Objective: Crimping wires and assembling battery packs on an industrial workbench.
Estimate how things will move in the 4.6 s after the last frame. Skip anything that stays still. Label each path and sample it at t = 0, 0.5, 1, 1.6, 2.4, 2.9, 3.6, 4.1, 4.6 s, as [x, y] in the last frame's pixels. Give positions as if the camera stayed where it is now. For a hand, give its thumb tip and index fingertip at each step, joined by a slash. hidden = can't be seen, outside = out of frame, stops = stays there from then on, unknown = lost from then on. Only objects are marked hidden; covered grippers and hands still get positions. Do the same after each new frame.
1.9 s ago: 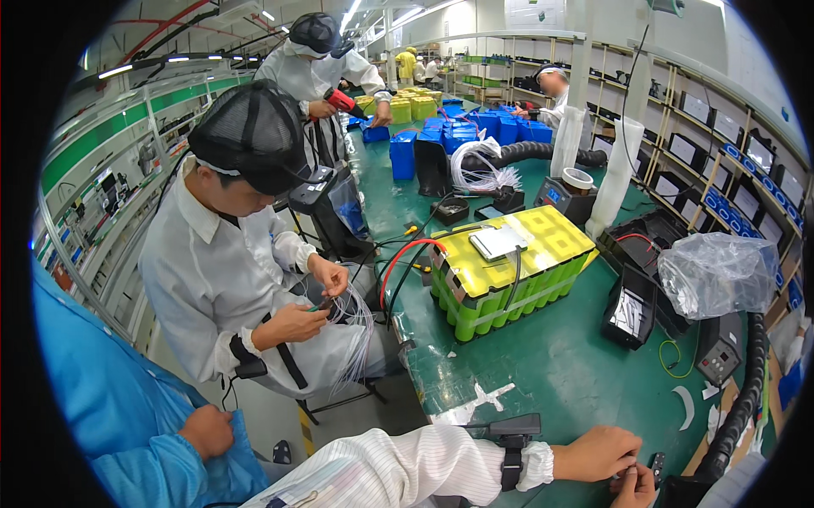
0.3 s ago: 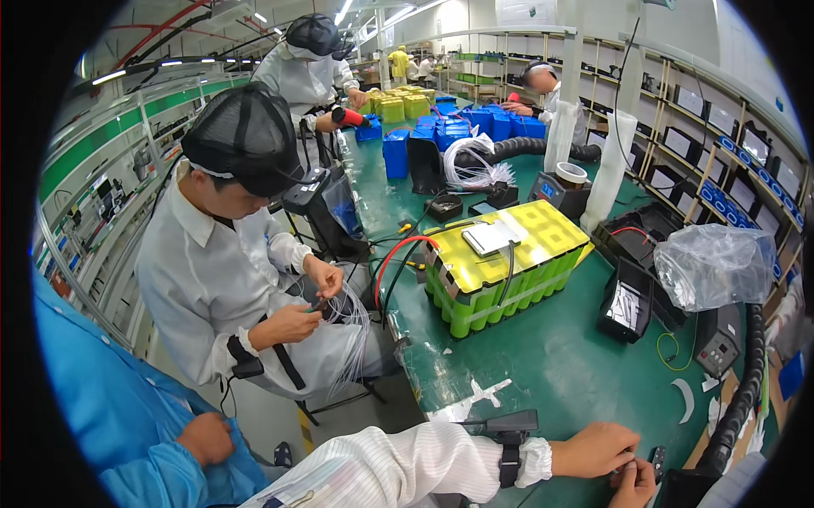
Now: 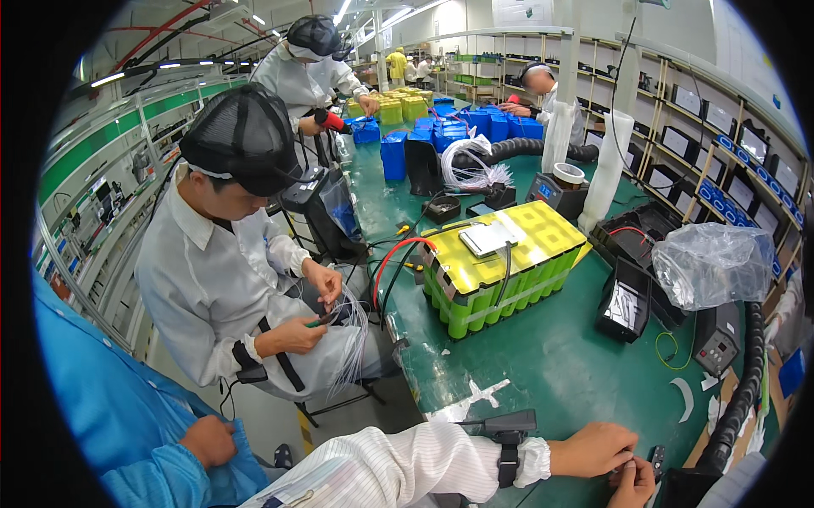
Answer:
thin black wire: hidden hidden hidden [633, 452] [623, 378] [627, 379] [632, 381] [647, 391] [627, 407]
left hand: [627, 454]/[620, 451] [629, 453]/[621, 450] [627, 456]/[619, 452] [628, 449]/[625, 446] [601, 369]/[592, 372] unknown
right hand: [633, 463]/[625, 461] [632, 463]/[624, 462] [631, 463]/[624, 462] [647, 463]/[642, 460] [586, 476]/[591, 473] [584, 451]/[588, 454] [577, 454]/[581, 456] [584, 451]/[591, 443] [571, 479]/[574, 483]

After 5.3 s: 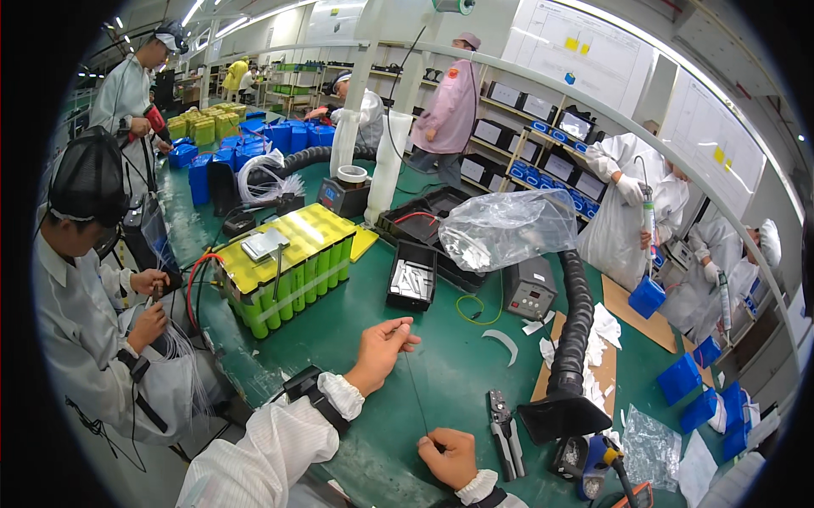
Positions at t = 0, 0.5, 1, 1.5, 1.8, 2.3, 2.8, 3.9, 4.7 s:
thin black wire: [416, 391] [422, 387] [427, 383] [432, 380] [389, 439] [407, 452] [421, 459] [422, 462] [436, 418]
left hand: [407, 325]/[411, 321] [407, 325]/[415, 327] [409, 324]/[414, 321] [412, 332]/[408, 326] [440, 377]/[440, 372] [449, 409]/[446, 391] [452, 412]/[453, 416] [447, 416]/[451, 412] [432, 362]/[435, 361]
right hand: [424, 441]/[430, 445] [424, 441]/[432, 449] [426, 434]/[440, 442] [421, 436]/[426, 444] [458, 414]/[460, 406] [449, 420]/[454, 406] [460, 413]/[465, 407] [458, 414]/[466, 413] [427, 422]/[427, 415]

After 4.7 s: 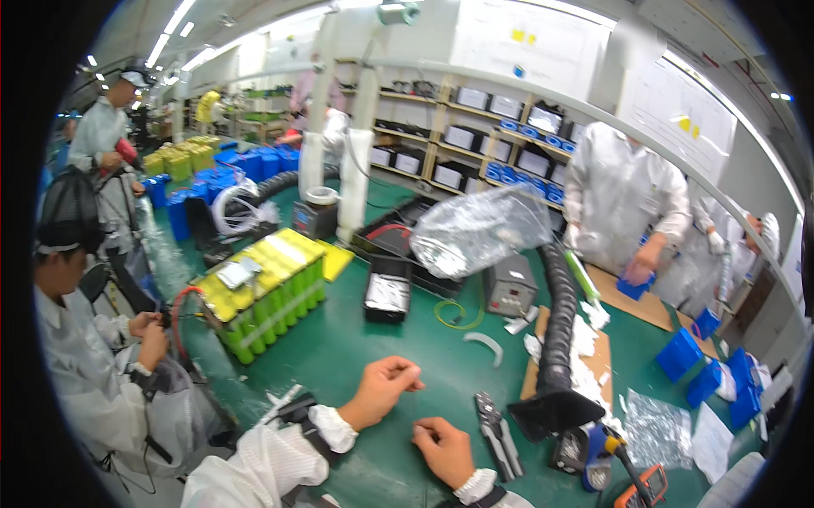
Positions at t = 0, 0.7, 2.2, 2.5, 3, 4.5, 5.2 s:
thin black wire: [426, 427] [434, 395] [448, 400] [446, 399] [443, 396] [436, 398] [434, 399]
left hand: [417, 372]/[421, 371] [422, 356]/[427, 365] [440, 384]/[446, 380] [436, 377]/[439, 379] [429, 367]/[435, 371] [420, 364]/[424, 371] [421, 365]/[426, 370]
right hand: [420, 431]/[420, 425] [443, 420]/[444, 417] [453, 416]/[453, 421] [450, 417]/[450, 422] [449, 416]/[448, 424] [444, 421]/[442, 426] [442, 422]/[441, 427]

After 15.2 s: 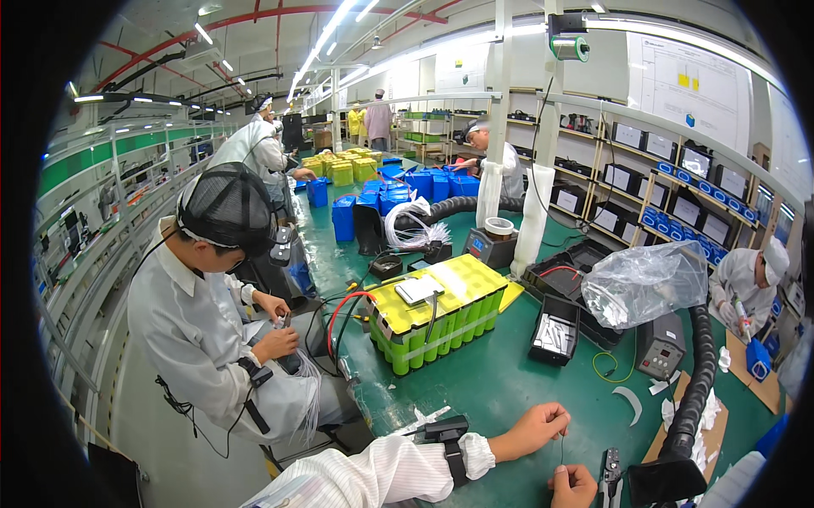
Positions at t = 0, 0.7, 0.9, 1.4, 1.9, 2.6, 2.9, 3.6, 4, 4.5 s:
left hand: [568, 417]/[567, 424] [566, 411]/[565, 419] [566, 410]/[565, 419] [565, 410]/[565, 418] [568, 411]/[566, 418] [564, 407]/[565, 414] [565, 406]/[564, 415] [565, 450]/[559, 448] stops

